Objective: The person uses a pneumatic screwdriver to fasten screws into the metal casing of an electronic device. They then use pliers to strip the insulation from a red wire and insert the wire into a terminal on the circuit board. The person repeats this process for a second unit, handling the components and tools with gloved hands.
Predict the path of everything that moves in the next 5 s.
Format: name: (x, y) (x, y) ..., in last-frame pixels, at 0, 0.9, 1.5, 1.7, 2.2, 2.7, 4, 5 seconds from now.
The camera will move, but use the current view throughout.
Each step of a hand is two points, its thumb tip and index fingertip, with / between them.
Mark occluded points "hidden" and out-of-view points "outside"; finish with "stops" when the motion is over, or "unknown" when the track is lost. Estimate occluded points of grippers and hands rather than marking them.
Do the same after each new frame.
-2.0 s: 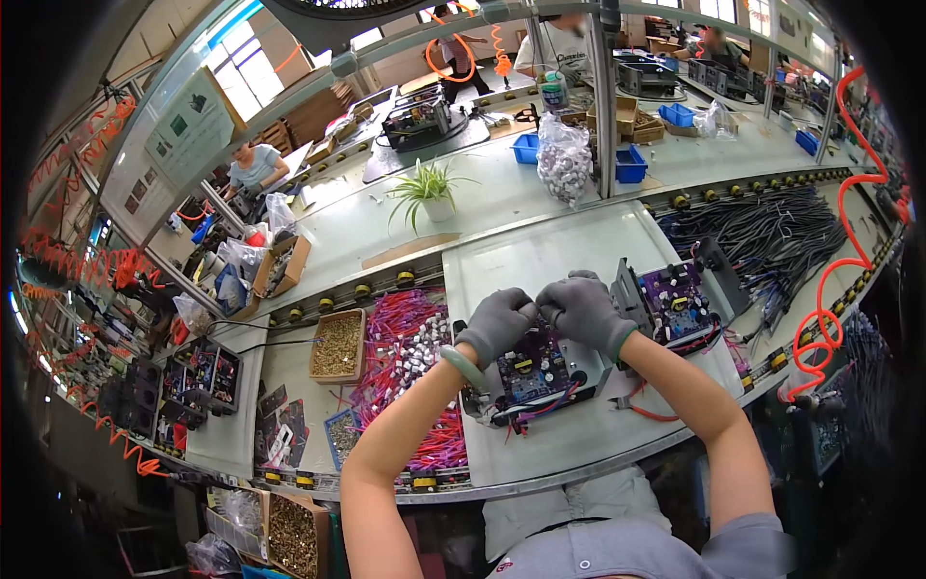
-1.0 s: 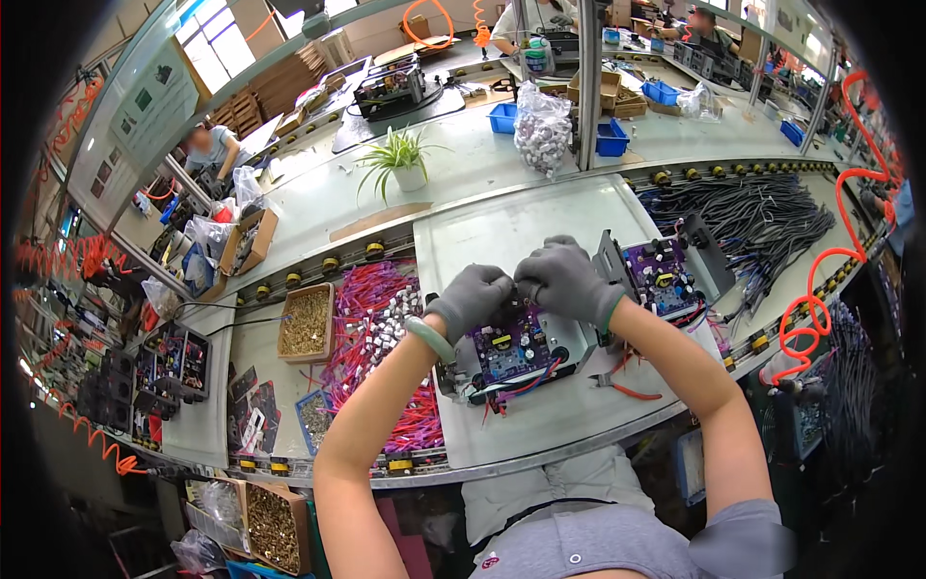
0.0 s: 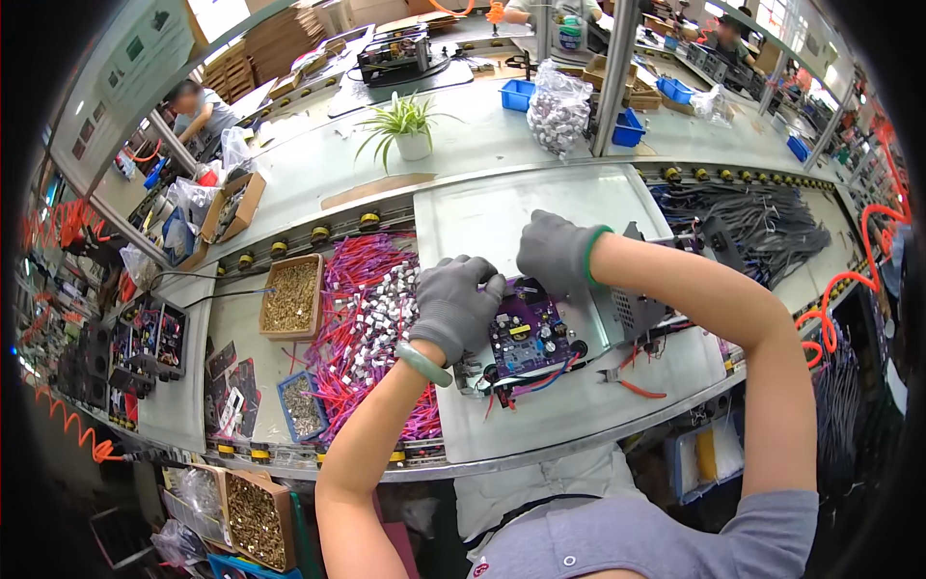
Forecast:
open metal chassis with purple circuit board: (528, 334) (547, 323) (542, 322) (539, 321) (525, 331) stops
left hand: (498, 280)/(490, 278) (542, 319)/(550, 299) (549, 322)/(539, 324) (546, 323)/(540, 323) (485, 307)/(482, 293) (483, 306)/(483, 300) (536, 402)/(532, 393) (548, 349)/(573, 387)
right hand: (554, 277)/(557, 273) (561, 311)/(558, 306) (556, 324)/(559, 315) (560, 320)/(564, 314) (555, 314)/(558, 321) (554, 318)/(566, 315) (567, 388)/(567, 390) (576, 356)/(575, 349)

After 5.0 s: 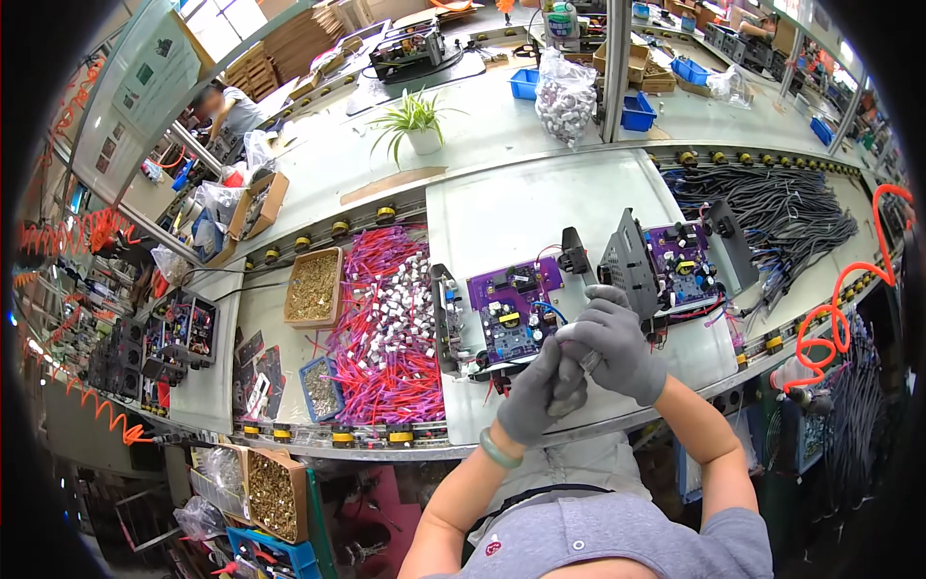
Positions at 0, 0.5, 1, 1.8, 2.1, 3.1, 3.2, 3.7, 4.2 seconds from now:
left hand: (540, 337)/(563, 375) (578, 395)/(572, 367) (583, 394)/(579, 370) (523, 386)/(541, 382) (473, 401)/(488, 388) (468, 379)/(473, 361) (481, 393)/(481, 380) (461, 276)/(462, 272) (464, 287)/(467, 284)
right hand: (566, 345)/(564, 338) (558, 291)/(562, 297) (560, 300)/(565, 301) (513, 370)/(497, 360) (483, 386)/(462, 375) (504, 401)/(504, 387) (499, 396)/(500, 379) (472, 382)/(472, 367) (480, 372)/(480, 362)

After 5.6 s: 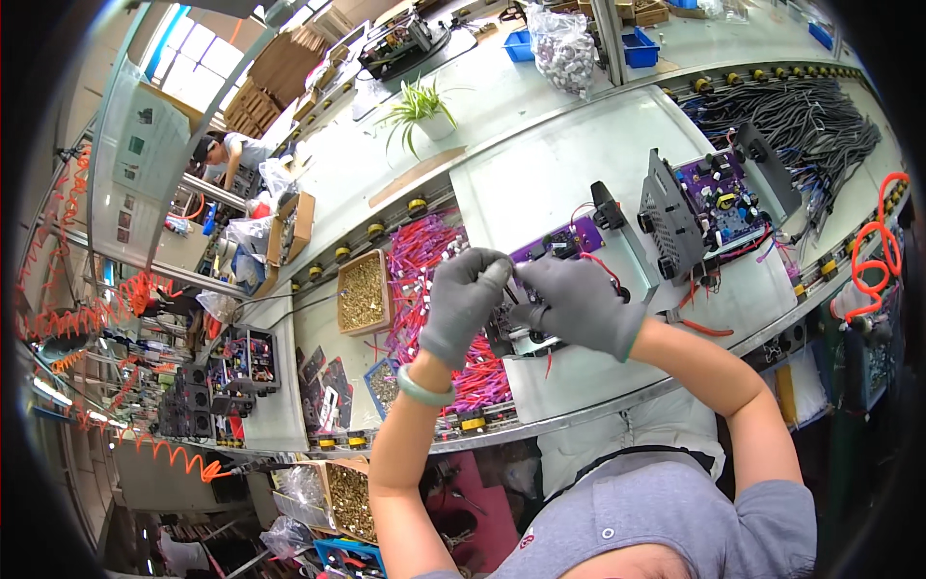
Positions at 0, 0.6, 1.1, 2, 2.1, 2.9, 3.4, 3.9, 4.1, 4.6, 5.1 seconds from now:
left hand: (502, 266)/(508, 269) (490, 286)/(485, 275) (500, 290)/(494, 289) (491, 318)/(497, 282) (490, 319)/(496, 281) (490, 315)/(475, 295) (488, 304)/(482, 284) (497, 309)/(485, 268) (495, 312)/(483, 271) (510, 309)/(491, 267) (522, 321)/(498, 278)
right hand: (517, 307)/(524, 283) (503, 295)/(506, 289) (510, 289)/(516, 284) (531, 283)/(529, 281) (530, 284)/(527, 280) (526, 299)/(526, 296) (512, 292)/(509, 297) (513, 285)/(516, 282) (512, 289)/(515, 284) (531, 288)/(537, 277) (531, 280)/(531, 277)

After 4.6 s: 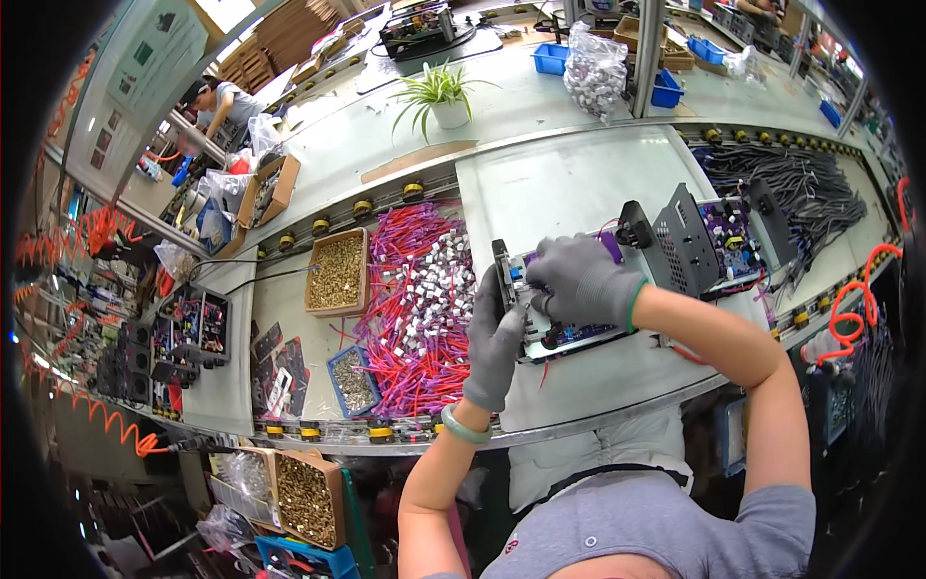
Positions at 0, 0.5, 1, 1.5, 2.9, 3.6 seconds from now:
left hand: (523, 310)/(504, 264) (529, 325)/(507, 277) (448, 293)/(437, 295) (432, 239)/(436, 238) (544, 276)/(548, 274) (550, 283)/(540, 279)
right hand: (541, 292)/(548, 283) (539, 285)/(538, 282) (623, 275)/(615, 259) (617, 284)/(614, 276) (625, 283)/(626, 276) (628, 282)/(629, 273)

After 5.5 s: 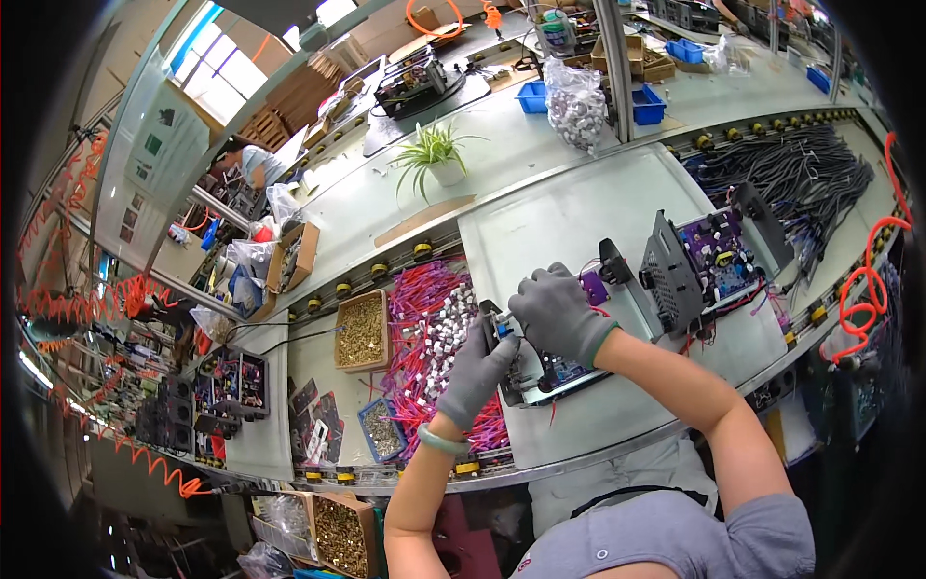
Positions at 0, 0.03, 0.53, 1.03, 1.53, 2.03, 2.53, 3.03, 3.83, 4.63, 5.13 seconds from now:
short red wires with purple terminal sleeves: hidden hidden hidden hidden hidden hidden hidden hidden hidden (440, 306) (491, 327)
left hand: (509, 337)/(500, 315) (510, 338)/(501, 317) (479, 336)/(502, 323) (500, 363)/(505, 334) (454, 329)/(445, 314) (416, 371)/(407, 360) (485, 411)/(470, 373) (472, 410)/(458, 409) (453, 416)/(446, 417) (420, 345)/(434, 343) (479, 364)/(489, 359)
right hand: (528, 316)/(527, 315) (528, 317)/(527, 315) (532, 321)/(533, 307) (550, 333)/(540, 299) (612, 311)/(599, 303) (606, 310)/(599, 305) (614, 305)/(607, 302) (609, 306)/(605, 303) (606, 307)/(602, 304) (506, 368)/(484, 321) (482, 350)/(480, 351)

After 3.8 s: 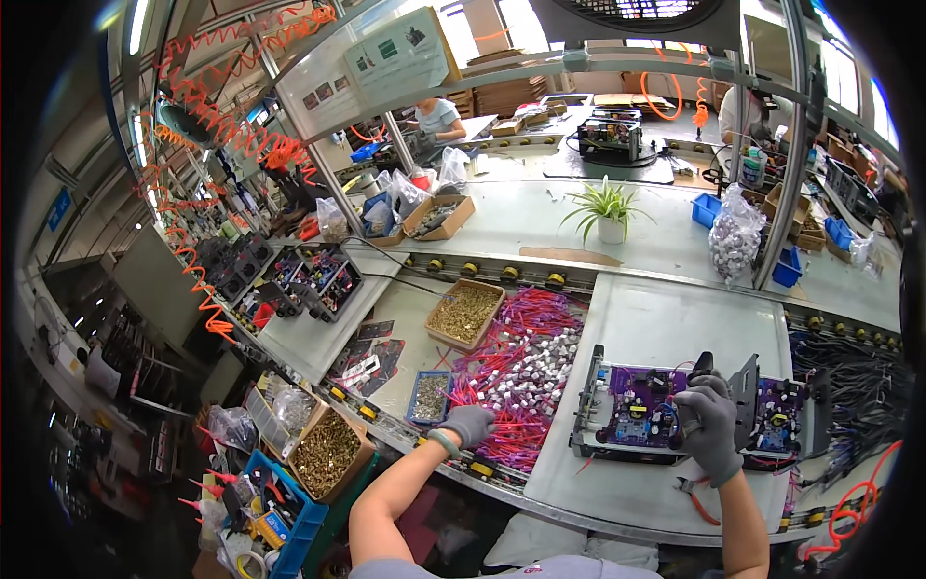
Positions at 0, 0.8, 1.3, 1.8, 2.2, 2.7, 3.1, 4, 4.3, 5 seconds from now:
short red wires with purple terminal sleeves: hidden (569, 327) (596, 366) (622, 365) (665, 365) (687, 385) (651, 367) (651, 387) (654, 394) (652, 378)
left hand: (495, 424)/(487, 421) (536, 347)/(545, 352) (568, 388)/(575, 391) (605, 391)/(605, 392) (640, 386)/(643, 383) (653, 391)/(652, 385) (651, 378)/(650, 373) (648, 404)/(647, 400) (649, 409)/(646, 403) (653, 400)/(651, 393)
right hand: (681, 403)/(680, 399) (587, 403)/(594, 358) (581, 379)/(579, 378) (604, 377)/(604, 379) (668, 360)/(658, 361) (677, 394)/(681, 386) (667, 402)/(673, 395) (674, 408)/(680, 398) (671, 410)/(673, 408) (668, 397)/(674, 392)

